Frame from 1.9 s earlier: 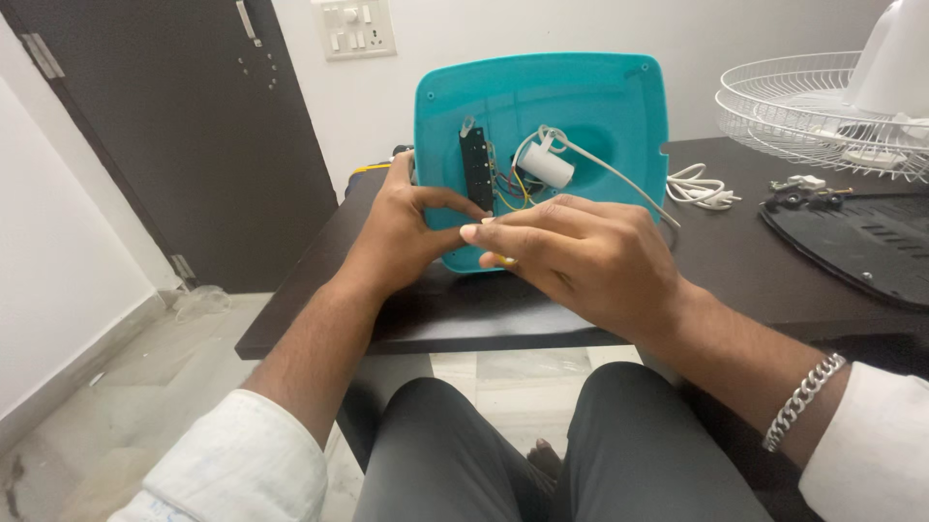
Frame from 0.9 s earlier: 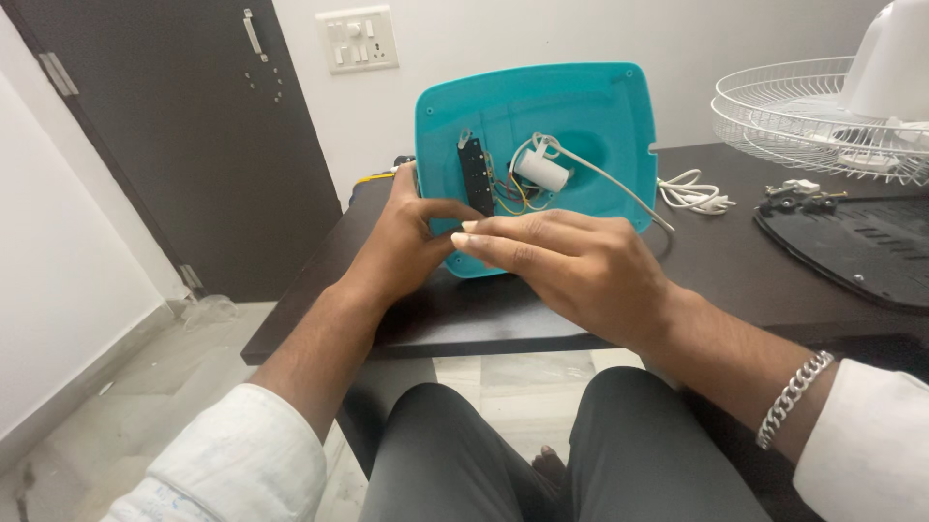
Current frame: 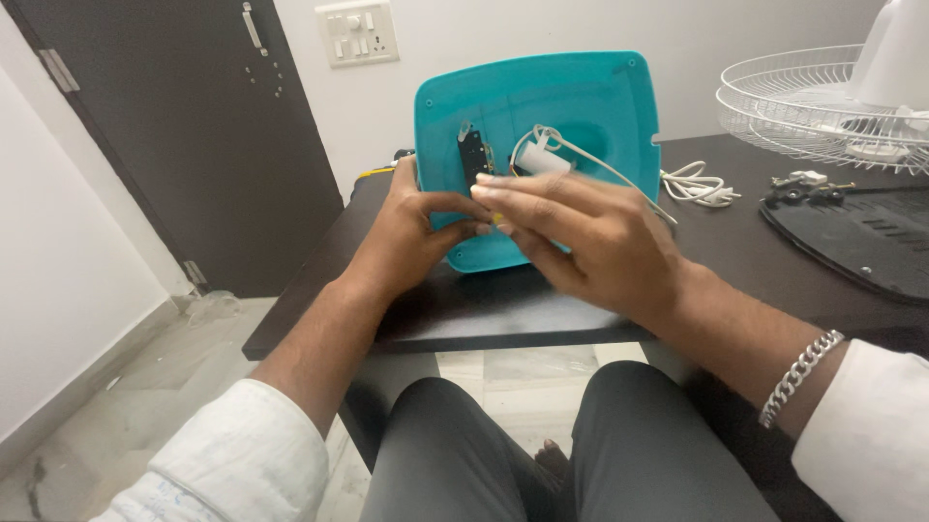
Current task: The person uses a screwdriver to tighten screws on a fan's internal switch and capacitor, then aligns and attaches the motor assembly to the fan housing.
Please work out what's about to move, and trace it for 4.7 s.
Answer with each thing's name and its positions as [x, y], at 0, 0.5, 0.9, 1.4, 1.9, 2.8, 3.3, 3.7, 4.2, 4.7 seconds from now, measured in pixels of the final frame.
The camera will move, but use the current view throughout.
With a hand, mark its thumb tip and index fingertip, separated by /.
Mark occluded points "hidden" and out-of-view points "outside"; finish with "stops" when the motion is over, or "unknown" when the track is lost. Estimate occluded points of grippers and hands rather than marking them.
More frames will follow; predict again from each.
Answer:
yellow-handled screwdriver: [499, 219] [502, 220] [508, 221] [524, 240] [515, 240] [515, 257] [515, 242] [514, 229] [516, 243] [505, 214]
left hand: [483, 233]/[486, 215] [483, 235]/[485, 215] [480, 227]/[460, 172] [493, 233]/[440, 129] [496, 233]/[449, 138] [478, 229]/[484, 203] [485, 225]/[486, 209] [487, 231]/[487, 209] [491, 230]/[468, 196] [495, 240]/[472, 205]
right hand: [503, 230]/[477, 194] [521, 235]/[494, 201] [504, 262]/[488, 232] [506, 256]/[502, 222] [508, 253]/[496, 220] [516, 265]/[477, 235] [503, 251]/[491, 216] [508, 245]/[493, 210] [513, 273]/[494, 230] [538, 213]/[505, 198]

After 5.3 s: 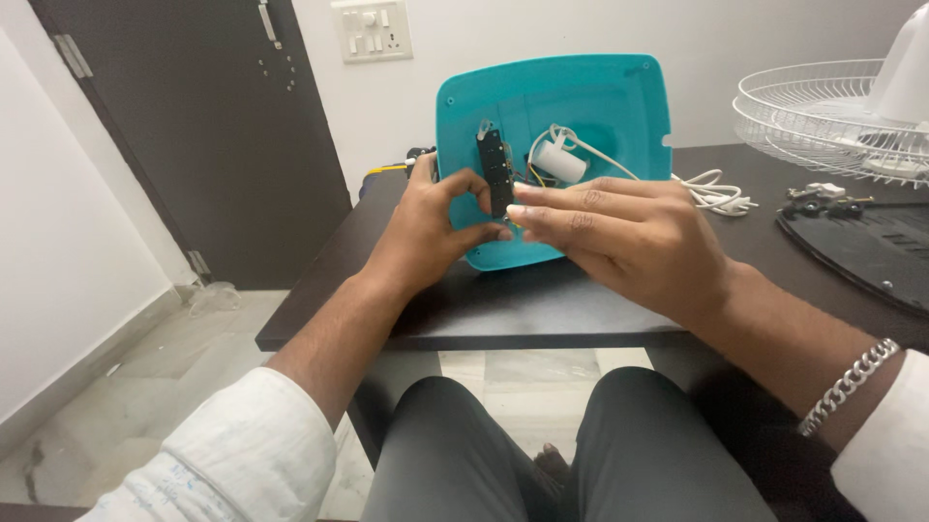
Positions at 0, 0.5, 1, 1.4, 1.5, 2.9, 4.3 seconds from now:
teal fan base housing: [553, 158] [553, 154] [562, 151] [569, 159] [580, 161] [577, 150] [585, 153]
yellow-handled screwdriver: [520, 226] [521, 230] [538, 214] [587, 220] [605, 233] [611, 236] [627, 236]
left hand: [508, 239]/[485, 202] [504, 232]/[490, 200] [511, 220]/[425, 109] [491, 187]/[472, 142] [494, 190]/[481, 147] [501, 191]/[471, 115] [511, 193]/[479, 115]
right hand: [534, 240]/[519, 214] [533, 261]/[521, 244] [553, 218]/[542, 201] [621, 220]/[598, 215] [629, 232]/[612, 209] [597, 218]/[587, 248] [595, 215]/[565, 242]

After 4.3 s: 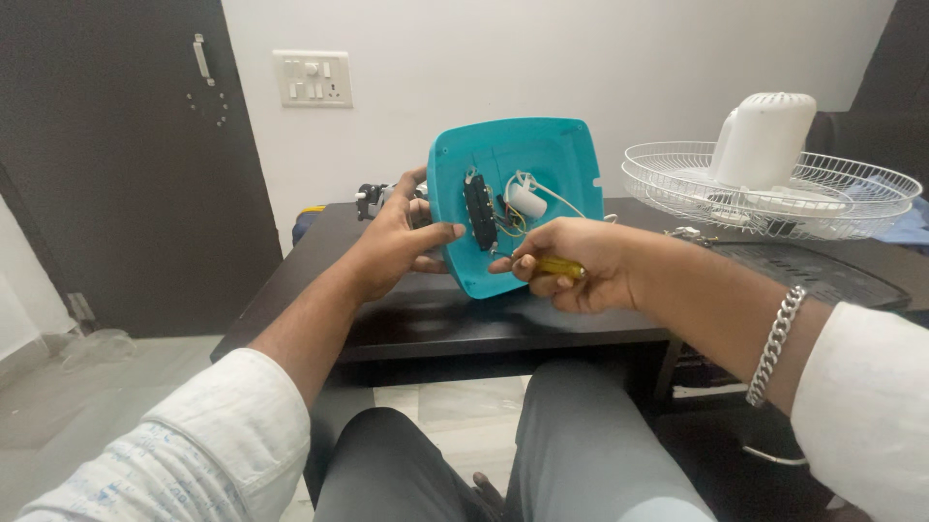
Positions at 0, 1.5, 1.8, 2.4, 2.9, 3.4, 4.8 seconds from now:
yellow-handled screwdriver: [549, 265] hidden [511, 253] [553, 262] [558, 265] [558, 267] [550, 269]
right hand: [525, 249]/[502, 271] [545, 284]/[552, 291] [526, 265]/[534, 266] [520, 251]/[510, 262] [534, 250]/[514, 265] [537, 248]/[522, 259] [527, 252]/[502, 257]

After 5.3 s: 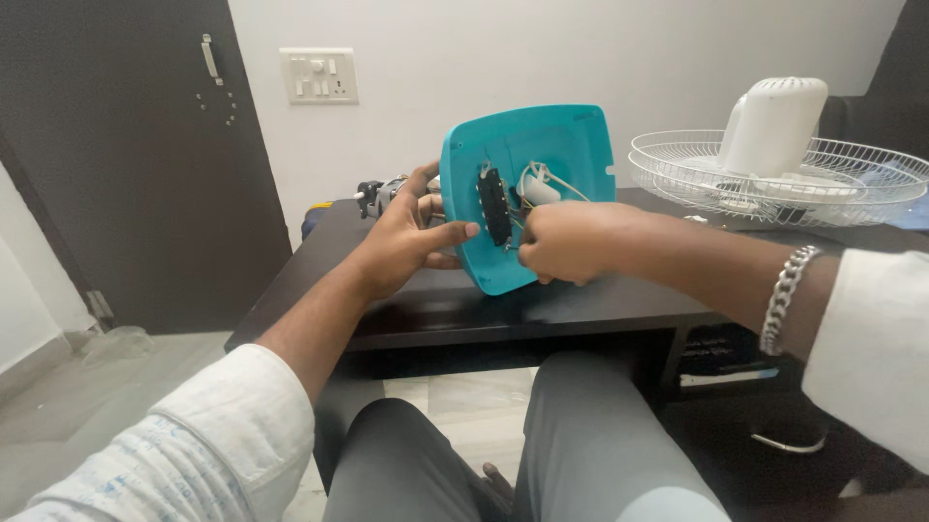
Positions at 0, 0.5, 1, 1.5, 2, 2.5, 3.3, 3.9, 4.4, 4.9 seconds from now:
yellow-handled screwdriver: [515, 248] [541, 251] [573, 254] [559, 274] [570, 267] [574, 260] [582, 249] [575, 283] [555, 288] [555, 291]
right hand: [571, 241]/[553, 227] [531, 254]/[541, 264] [532, 244]/[521, 264] [539, 254]/[506, 272] [528, 242]/[504, 250] [522, 272]/[524, 283] [571, 210]/[539, 229] [556, 253]/[552, 269] [531, 258]/[509, 256] [528, 263]/[508, 258]

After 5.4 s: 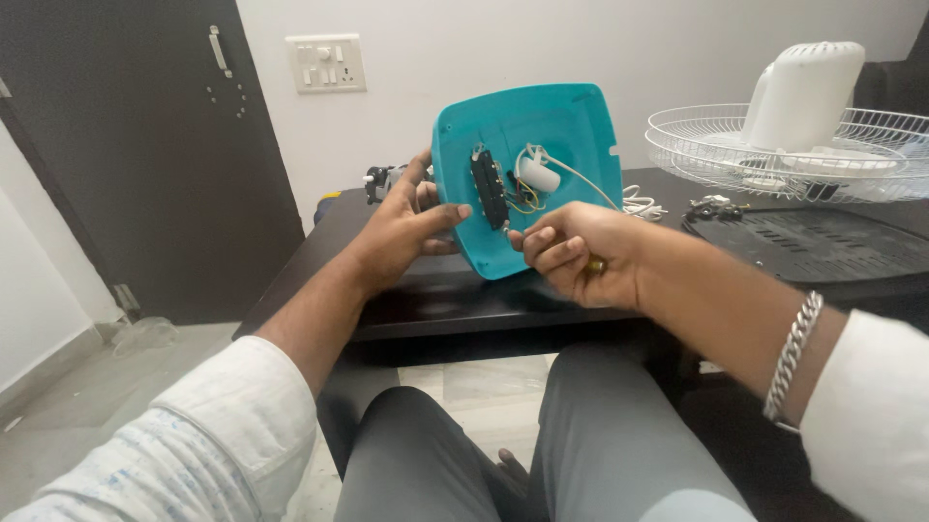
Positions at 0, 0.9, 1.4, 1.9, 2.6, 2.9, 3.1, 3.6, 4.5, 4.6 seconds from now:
yellow-handled screwdriver: [575, 257] [514, 231] [598, 245] [564, 260] [539, 260] [544, 261] [556, 248] [571, 249] [588, 233] [586, 254]
left hand: [468, 209]/[441, 147] [463, 204]/[432, 146] [450, 205]/[427, 140] [448, 207]/[424, 142] [449, 206]/[426, 141] [449, 206]/[423, 142] [453, 208]/[430, 144] [455, 207]/[428, 145] [444, 206]/[418, 142] [445, 206]/[417, 140]
right hand: [530, 235]/[513, 237] [539, 242]/[558, 258] [578, 201]/[544, 223] [535, 234]/[501, 239] [518, 234]/[507, 240] [519, 234]/[504, 237] [519, 227]/[502, 234] [520, 242]/[542, 260] [543, 183]/[526, 204] [537, 209]/[509, 219]

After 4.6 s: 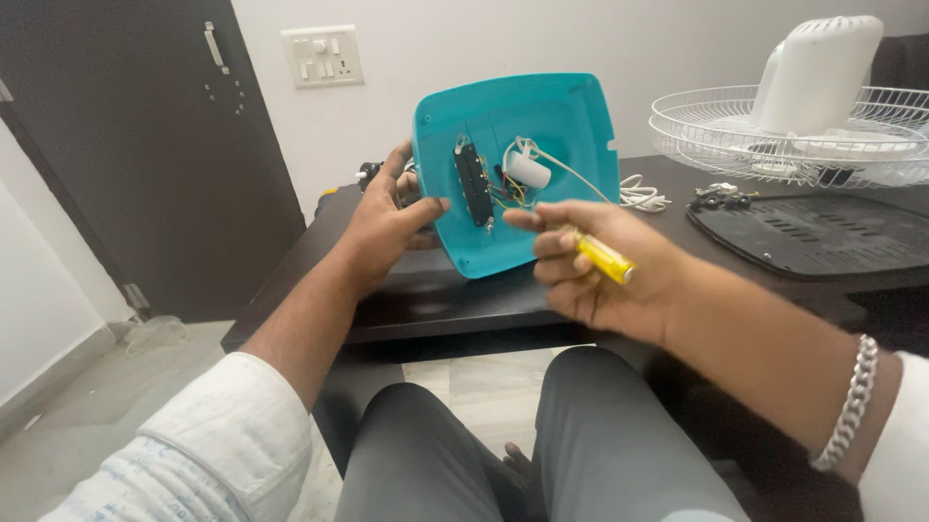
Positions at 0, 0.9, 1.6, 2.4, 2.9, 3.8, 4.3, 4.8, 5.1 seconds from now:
yellow-handled screwdriver: [592, 252] [544, 248] [551, 250] [576, 242] [596, 237] [548, 263] [539, 266] [541, 252] [539, 254]
left hand: [445, 205]/[416, 137] [442, 205]/[413, 139] [446, 204]/[421, 140] [444, 203]/[418, 137] [433, 206]/[408, 138] stops
right hand: [540, 206]/[511, 218] [509, 228]/[472, 239] [507, 226]/[477, 241] [523, 245]/[526, 241] [531, 201]/[543, 236] [522, 234]/[493, 251] [515, 251]/[488, 251] [512, 235]/[504, 233] [510, 236]/[502, 236]

